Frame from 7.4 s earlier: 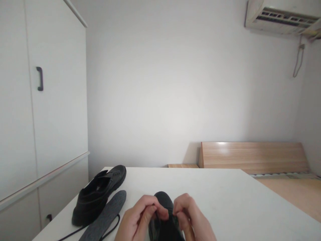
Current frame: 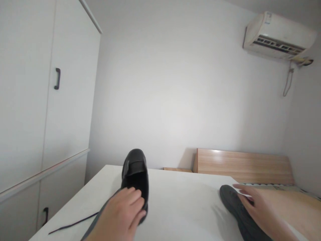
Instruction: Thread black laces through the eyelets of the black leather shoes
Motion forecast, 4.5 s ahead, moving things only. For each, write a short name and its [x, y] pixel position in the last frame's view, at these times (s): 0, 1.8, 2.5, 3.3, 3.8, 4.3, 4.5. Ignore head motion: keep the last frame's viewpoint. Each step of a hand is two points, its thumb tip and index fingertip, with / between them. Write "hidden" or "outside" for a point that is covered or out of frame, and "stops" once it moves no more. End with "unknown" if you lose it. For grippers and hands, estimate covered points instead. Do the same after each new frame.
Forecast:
black leather shoe: [135, 179] [169, 220] [175, 223] [164, 207] [166, 212] [168, 212] [168, 218]
gray insole: [99, 218] [164, 208] [208, 219] hidden hidden hidden hidden
left hand: [139, 207]/[139, 215] [159, 185]/[159, 172] [167, 207]/[174, 207] [161, 206]/[170, 194] [162, 206]/[172, 195] [162, 206]/[171, 196] [162, 207]/[169, 185]
right hand: [239, 194]/[233, 188] [189, 223]/[177, 225] [228, 235]/[214, 234] [170, 210]/[162, 213] [181, 236]/[174, 231] [155, 225]/[156, 220] outside

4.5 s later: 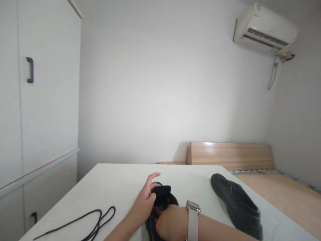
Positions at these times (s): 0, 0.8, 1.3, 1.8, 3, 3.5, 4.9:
black leather shoe: [161, 209] [160, 217] stops
black shoelace: [95, 223] [95, 223] [81, 240] [103, 223] [153, 193] [156, 194] [158, 195]
left hand: [156, 199]/[162, 178] [139, 202]/[144, 193] outside [99, 203]/[94, 204] [92, 162]/[93, 154] [141, 192]/[142, 195] [147, 205]/[149, 208]
right hand: outside/[163, 240] [166, 187]/[162, 194] [170, 187]/[169, 195] [172, 186]/[169, 195] [217, 170]/[221, 172] [176, 187]/[178, 191] [167, 197]/[166, 201]

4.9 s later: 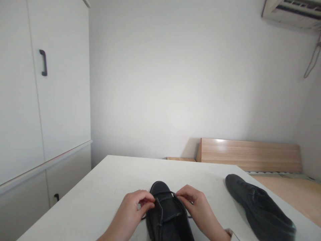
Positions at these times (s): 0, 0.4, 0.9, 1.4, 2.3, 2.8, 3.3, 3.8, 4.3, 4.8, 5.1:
black leather shoe: [169, 214] [169, 214] [169, 214] [169, 214] [170, 226] [169, 223] [168, 221] [166, 213] stops
black shoelace: [167, 193] [167, 198] [170, 192] [175, 191] [189, 178] [172, 177] [177, 163] [183, 185] [172, 197] [168, 193] [168, 194]
left hand: [154, 202]/[156, 205] [158, 203]/[160, 209] [169, 175]/[173, 182] [188, 153]/[180, 148] [167, 173]/[169, 183] unknown
right hand: [176, 195]/[175, 200] [176, 198]/[167, 198] [171, 180]/[172, 183] [184, 162]/[180, 158] [216, 115]/[218, 117] [182, 102]/[186, 102] [186, 103]/[190, 102] [189, 108]/[199, 112] [254, 134]/[253, 138] [229, 175]/[226, 174] [180, 194]/[180, 194]

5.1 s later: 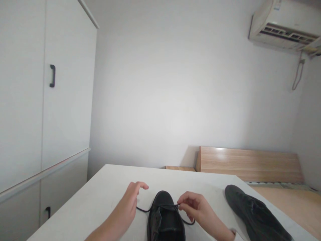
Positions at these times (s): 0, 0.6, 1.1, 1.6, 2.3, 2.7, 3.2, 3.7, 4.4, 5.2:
black shoelace: [167, 207] [167, 206] [167, 207] [167, 207] [168, 207] [168, 208] [166, 195] [178, 191] [172, 204] [167, 208]
left hand: [139, 199]/[147, 191] [150, 212]/[158, 210] [150, 216]/[155, 220] [153, 216]/[158, 217] [156, 221]/[163, 218] [162, 208]/[168, 215] [165, 158]/[169, 163] [183, 168]/[184, 167] [153, 167]/[153, 172] [140, 200]/[142, 204]
right hand: [178, 206]/[178, 206] [180, 210]/[179, 217] [178, 211]/[179, 217] [180, 212]/[180, 218] [181, 220]/[170, 215] [174, 207]/[171, 211] [190, 156]/[189, 159] [182, 165]/[181, 166] [200, 165]/[200, 169] [193, 207]/[198, 214]

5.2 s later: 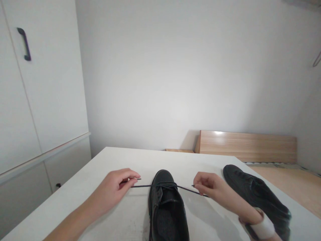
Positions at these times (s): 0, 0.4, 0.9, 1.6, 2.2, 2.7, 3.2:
black shoelace: [167, 185] [168, 186] [168, 187] [169, 187] [170, 176] [166, 176] [164, 177]
left hand: [138, 179]/[141, 182] [151, 195]/[156, 198] [154, 192]/[160, 195] [158, 197]/[165, 199] [165, 151]/[167, 157] [175, 146]/[169, 150] [170, 161]/[168, 160]
right hand: [193, 185]/[197, 190] [183, 191]/[185, 197] [180, 191]/[179, 199] [181, 194]/[173, 199] [175, 149]/[175, 156] [167, 147]/[168, 154] [167, 164]/[167, 159]

